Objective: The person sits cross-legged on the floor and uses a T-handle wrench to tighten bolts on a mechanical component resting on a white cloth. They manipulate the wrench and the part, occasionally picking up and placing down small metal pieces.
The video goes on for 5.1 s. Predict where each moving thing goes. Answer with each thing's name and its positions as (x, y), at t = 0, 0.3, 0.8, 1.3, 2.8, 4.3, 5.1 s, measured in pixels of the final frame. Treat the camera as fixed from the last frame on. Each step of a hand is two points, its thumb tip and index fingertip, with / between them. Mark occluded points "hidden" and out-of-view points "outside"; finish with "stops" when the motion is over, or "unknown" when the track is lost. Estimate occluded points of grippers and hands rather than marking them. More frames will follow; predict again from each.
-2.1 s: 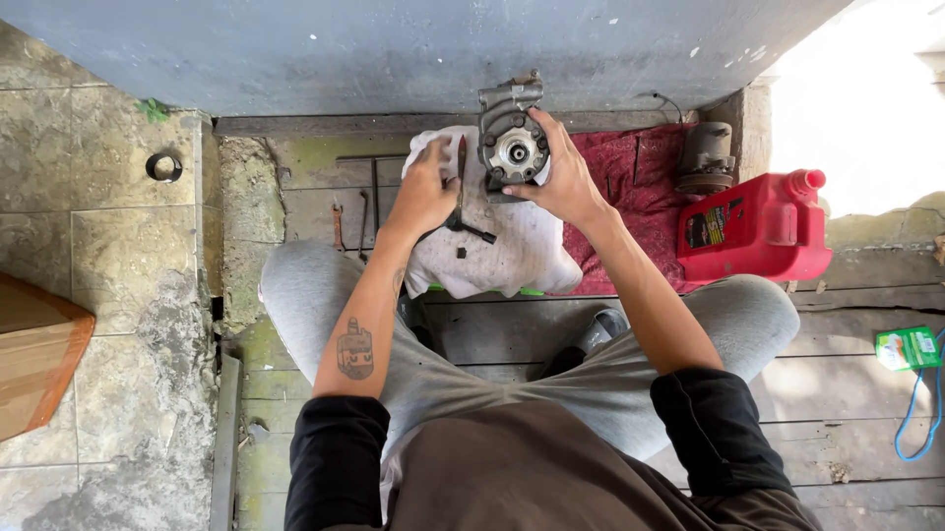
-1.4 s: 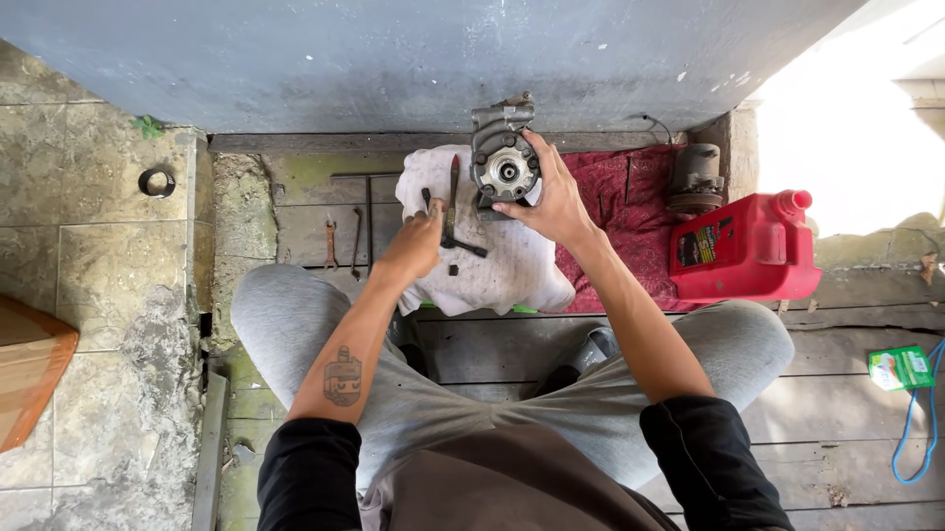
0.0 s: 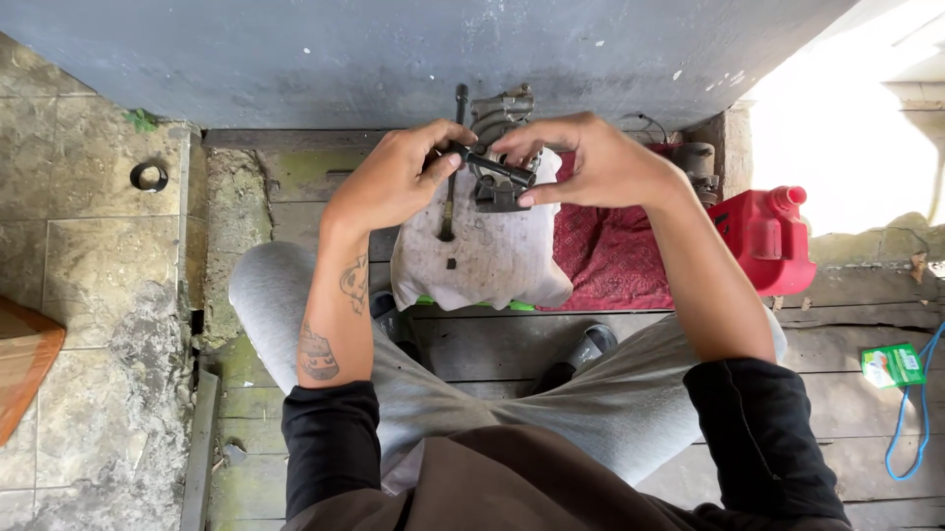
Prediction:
black three-way socket wrench: (464, 153) (463, 161) (452, 170) (459, 183) (478, 182) (494, 184) (496, 189)
left hand: (450, 158)/(471, 143) (463, 172)/(477, 167) (449, 166)/(460, 166) (458, 183)/(462, 173) (476, 176)/(480, 168) (491, 181)/(493, 176) (495, 192)/(491, 179)
right hand: (525, 200)/(500, 151) (535, 161)/(523, 132) (500, 193)/(480, 171) (481, 183)/(475, 165) (494, 202)/(486, 181) (492, 195)/(494, 186) (490, 192)/(495, 186)

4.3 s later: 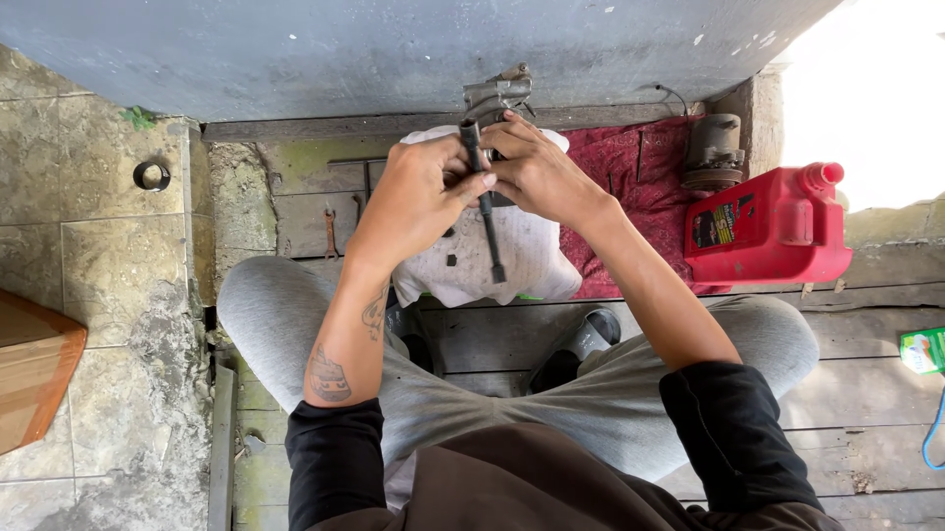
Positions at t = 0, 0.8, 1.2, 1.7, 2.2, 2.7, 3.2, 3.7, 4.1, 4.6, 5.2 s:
black three-way socket wrench: (481, 181) (484, 187) (494, 194) (491, 191) (485, 188) (476, 190) (473, 192) (480, 191) (484, 205) (481, 201) (477, 196)
left hand: (479, 178)/(481, 172) (484, 190)/(479, 175) (507, 198)/(506, 178) (501, 194)/(505, 175) (497, 196)/(505, 178) (459, 203)/(454, 185) (470, 190)/(449, 154) (493, 193)/(496, 154) (508, 217)/(518, 197) (485, 245)/(478, 224) (460, 193)/(476, 177)
right hand: (486, 187)/(488, 177) (485, 184)/(489, 177) (480, 175)/(492, 172) (480, 177)/(490, 171) (482, 181)/(490, 174) (474, 189)/(478, 172) (488, 197)/(495, 99) (521, 164)/(498, 105) (525, 146)/(500, 102) (526, 132)/(501, 102) (526, 131)/(500, 104)

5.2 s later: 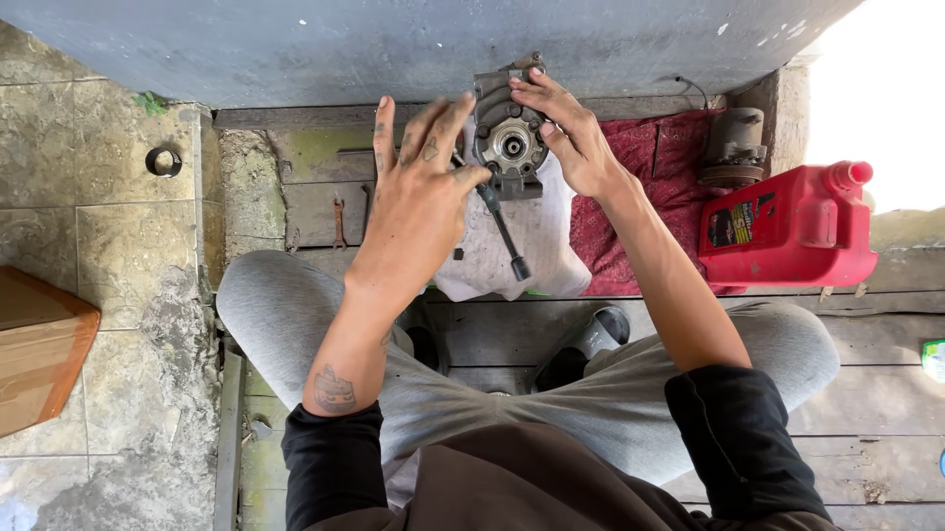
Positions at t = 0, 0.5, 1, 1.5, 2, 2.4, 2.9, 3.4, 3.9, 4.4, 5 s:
left hand: (468, 190)/(485, 174) (524, 203)/(428, 90) (479, 210)/(477, 130) (497, 226)/(529, 196) (535, 207)/(482, 197) (481, 212)/(496, 184) (480, 207)/(506, 165) (506, 202)/(456, 204) (486, 213)/(507, 179) (524, 230)/(488, 247) (494, 208)/(474, 185)

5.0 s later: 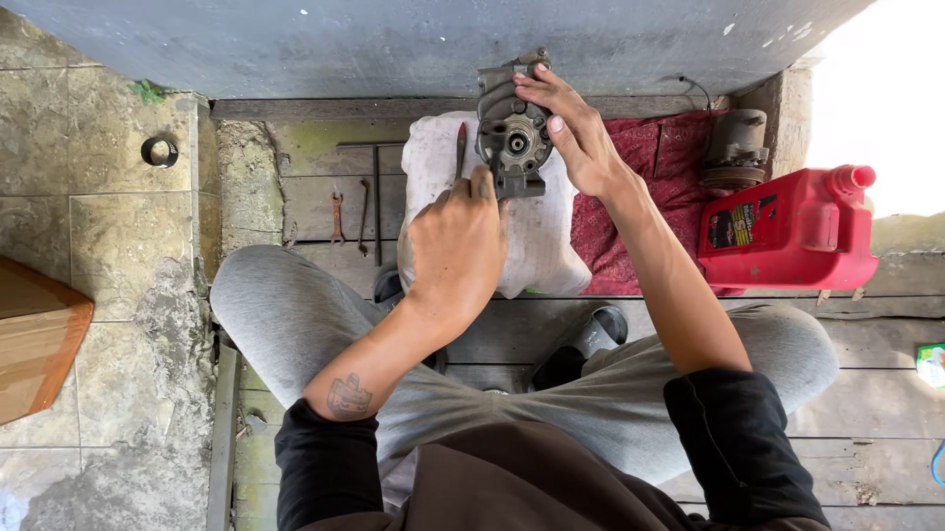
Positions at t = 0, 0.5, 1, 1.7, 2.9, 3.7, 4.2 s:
left hand: (498, 205)/(477, 182) (486, 230)/(523, 171) (519, 200)/(469, 219) (497, 246)/(540, 187) (494, 232)/(524, 203) (489, 205)/(511, 168) (520, 216)/(487, 233)

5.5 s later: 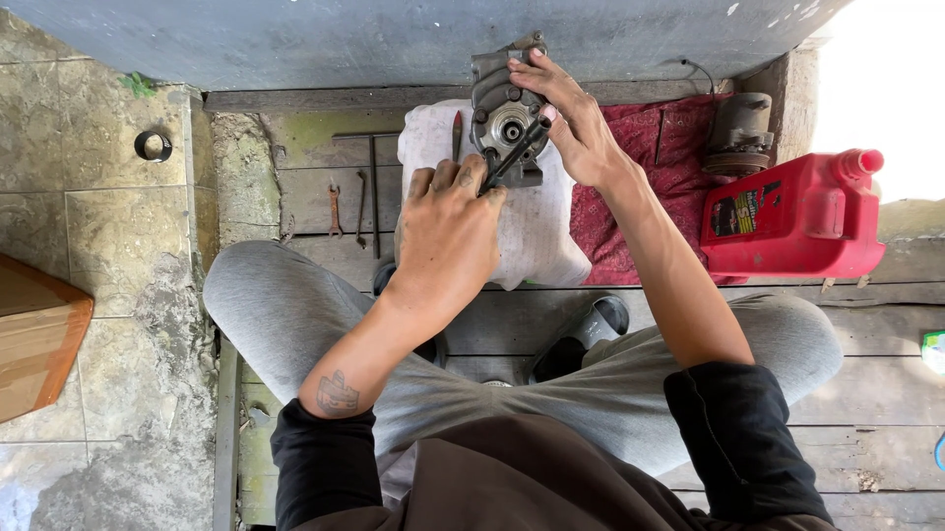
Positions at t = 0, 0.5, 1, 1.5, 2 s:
left hand: (483, 213)/(491, 195) (483, 211)/(509, 165) (493, 216)/(509, 182) (480, 194)/(493, 182) (519, 199)/(496, 189)
right hand: (539, 115)/(513, 81) (542, 108)/(514, 79) (541, 108)/(513, 78) (545, 106)/(512, 77) (553, 102)/(512, 78)

